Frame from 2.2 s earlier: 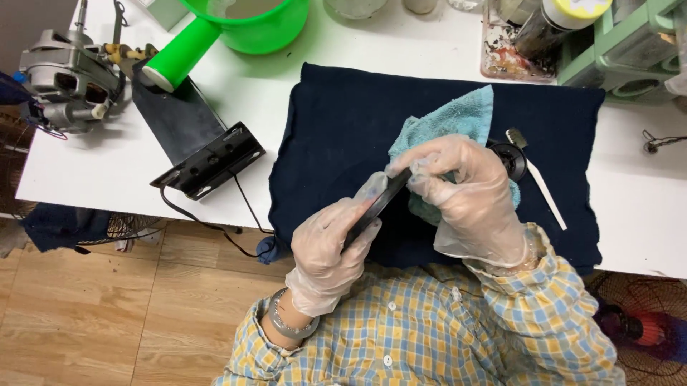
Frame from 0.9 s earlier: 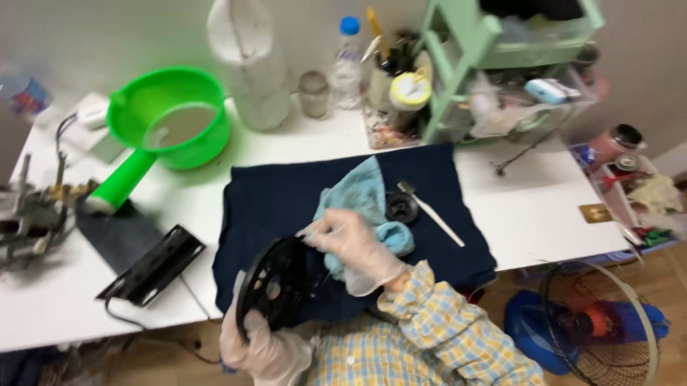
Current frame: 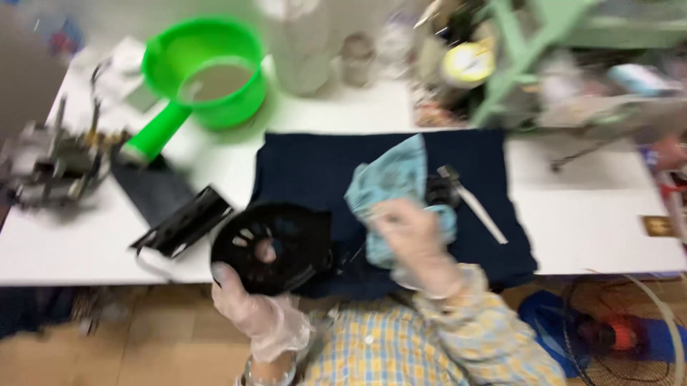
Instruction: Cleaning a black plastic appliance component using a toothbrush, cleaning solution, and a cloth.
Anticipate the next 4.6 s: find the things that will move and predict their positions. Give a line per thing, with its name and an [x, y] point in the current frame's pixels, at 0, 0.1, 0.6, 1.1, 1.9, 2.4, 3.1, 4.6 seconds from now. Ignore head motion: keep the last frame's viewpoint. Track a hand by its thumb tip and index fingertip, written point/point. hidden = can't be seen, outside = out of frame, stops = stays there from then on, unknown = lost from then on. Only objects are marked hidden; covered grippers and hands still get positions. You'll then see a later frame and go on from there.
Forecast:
black round plastic vented cover: [268, 250] [259, 252] [293, 252] [296, 257] [301, 228] [305, 235] stops
light blue cloth: [395, 184] [389, 190] [373, 183] [372, 184] [379, 186] [364, 186] [355, 187] [343, 190]
left hand: [220, 263]/[228, 235] [204, 268]/[232, 244] [248, 246]/[256, 234] [251, 244]/[275, 235] [282, 217]/[258, 187] [352, 308]/[275, 215] [357, 300]/[279, 212] [354, 288]/[280, 209]
right hand: [376, 218]/[374, 213] [391, 224]/[394, 222] [408, 225]/[395, 222] [404, 221]/[422, 179] [385, 242]/[378, 239] [395, 238]/[372, 240] [393, 233]/[378, 233] [370, 234]/[369, 247]

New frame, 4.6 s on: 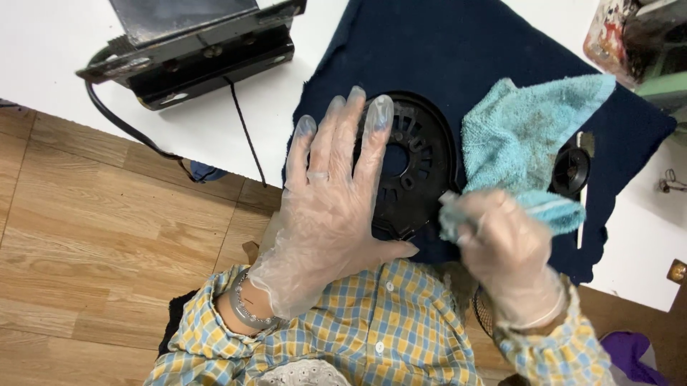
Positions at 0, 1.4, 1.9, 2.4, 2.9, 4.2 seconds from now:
black round plastic vented cover: [396, 163] [396, 162] [396, 162] [417, 174] [438, 185] [452, 186]
light blue cloth: [521, 142] [528, 152] [549, 160] outside outside outside
white toothbrush: [583, 193] [583, 193] [583, 193] [583, 193] [567, 214] [664, 280]
left hand: [419, 255]/[382, 113] [412, 259]/[384, 113] [416, 265]/[378, 112] [399, 179]/[365, 99] [420, 170]/[419, 109] [425, 170]/[428, 107]
right hand: [474, 199]/[459, 211] [448, 235]/[421, 234] [473, 216]/[448, 216] [655, 181]/outside [569, 231]/[573, 242] [679, 316]/[670, 288]

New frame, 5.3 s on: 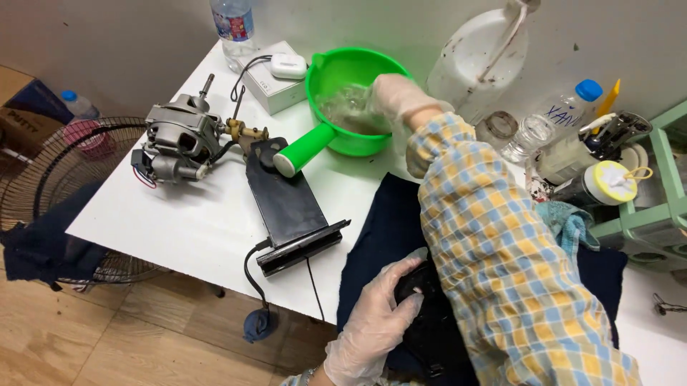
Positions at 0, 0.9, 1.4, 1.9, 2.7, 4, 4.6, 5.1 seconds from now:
black round plastic vented cover: [427, 311] [437, 318] [440, 315] [437, 317] [451, 318] [441, 265] stops
white toothbrush: [365, 113] hidden hidden [378, 115] [406, 127] [490, 309] [484, 310] [482, 313]
left hand: [418, 297]/[419, 261] [422, 298]/[422, 261] [422, 296]/[422, 259] [421, 295]/[420, 259] [436, 297]/[431, 257] [426, 256]/[411, 230] [428, 256]/[415, 229] [425, 258]/[409, 231]
right hand: [371, 116]/[379, 113] [384, 113]/[395, 114] [391, 123]/[412, 112] [384, 118]/[407, 108] [424, 116]/[425, 121] [503, 322]/[515, 337] [504, 325]/[506, 326] [496, 324]/[520, 353]

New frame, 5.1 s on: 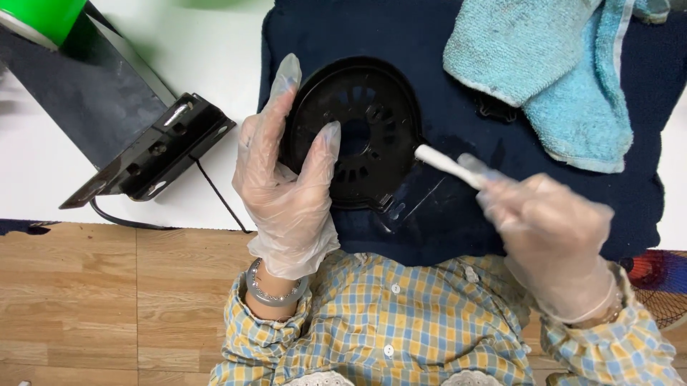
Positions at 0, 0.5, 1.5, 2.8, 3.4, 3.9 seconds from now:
white toothbrush: [456, 169] [447, 186] [455, 165] [475, 164] [456, 166] [464, 171]
left hand: [333, 128]/[286, 91] [334, 127]/[289, 90] [330, 123]/[286, 84] [331, 122]/[289, 81] [332, 120]/[290, 81] [338, 117]/[291, 76]
right hand: [474, 180]/[503, 209] [472, 195]/[494, 206] [475, 179]/[493, 197] [509, 185]/[510, 176] [460, 182]/[501, 207] [493, 202]/[492, 204]

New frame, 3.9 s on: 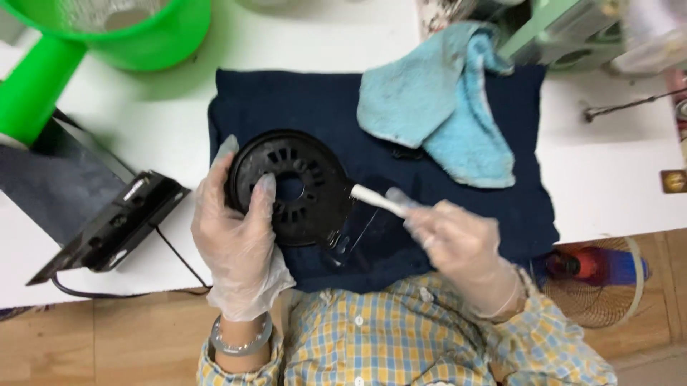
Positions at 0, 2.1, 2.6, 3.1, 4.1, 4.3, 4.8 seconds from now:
black round plastic vented cover: [290, 189] [284, 186] [284, 187] [310, 204] [286, 192] stops
white toothbrush: [386, 205] hidden hidden [407, 204] [378, 216] [379, 204] [379, 205]
left hand: [271, 176]/[228, 151] [263, 179]/[229, 134] [262, 181]/[229, 134] [290, 190]/[255, 157] [272, 177]/[225, 150] [274, 176]/[226, 149] [268, 182]/[230, 154]

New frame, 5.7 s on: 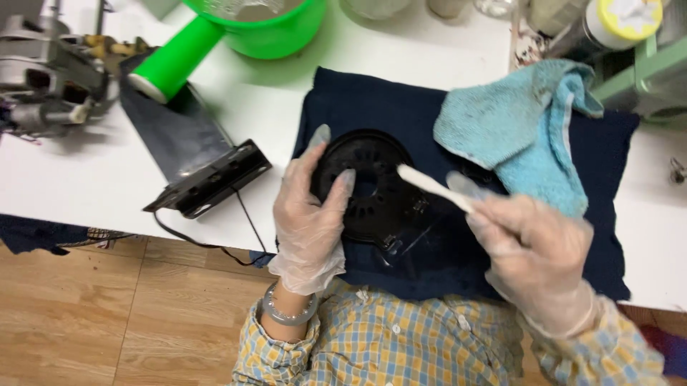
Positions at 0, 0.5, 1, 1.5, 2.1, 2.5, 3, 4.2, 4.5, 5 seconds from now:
black round plastic vented cover: [365, 187] [350, 189] [350, 178] [352, 182] [359, 185] [361, 183] [362, 183] [364, 185] stops
white toothbrush: [440, 190] outside [342, 103] [408, 214] [409, 253] [410, 252] [421, 240] [414, 251] [431, 238] [431, 236]
left hand: [346, 174]/[322, 138] [347, 174]/[318, 138] [338, 167]/[306, 143] [332, 176]/[300, 154] [337, 176]/[306, 151] [341, 175]/[310, 150] [341, 175]/[310, 149] [344, 178]/[310, 151] [350, 175]/[312, 149] [345, 183]/[313, 159]
right hand: [467, 209]/[474, 207] outside [401, 90]/[403, 79] [424, 225]/[452, 231] [425, 258]/[445, 270] [428, 258]/[438, 265] [423, 247]/[437, 254] [420, 245]/[453, 277] [452, 250]/[459, 267] [427, 246]/[462, 271]

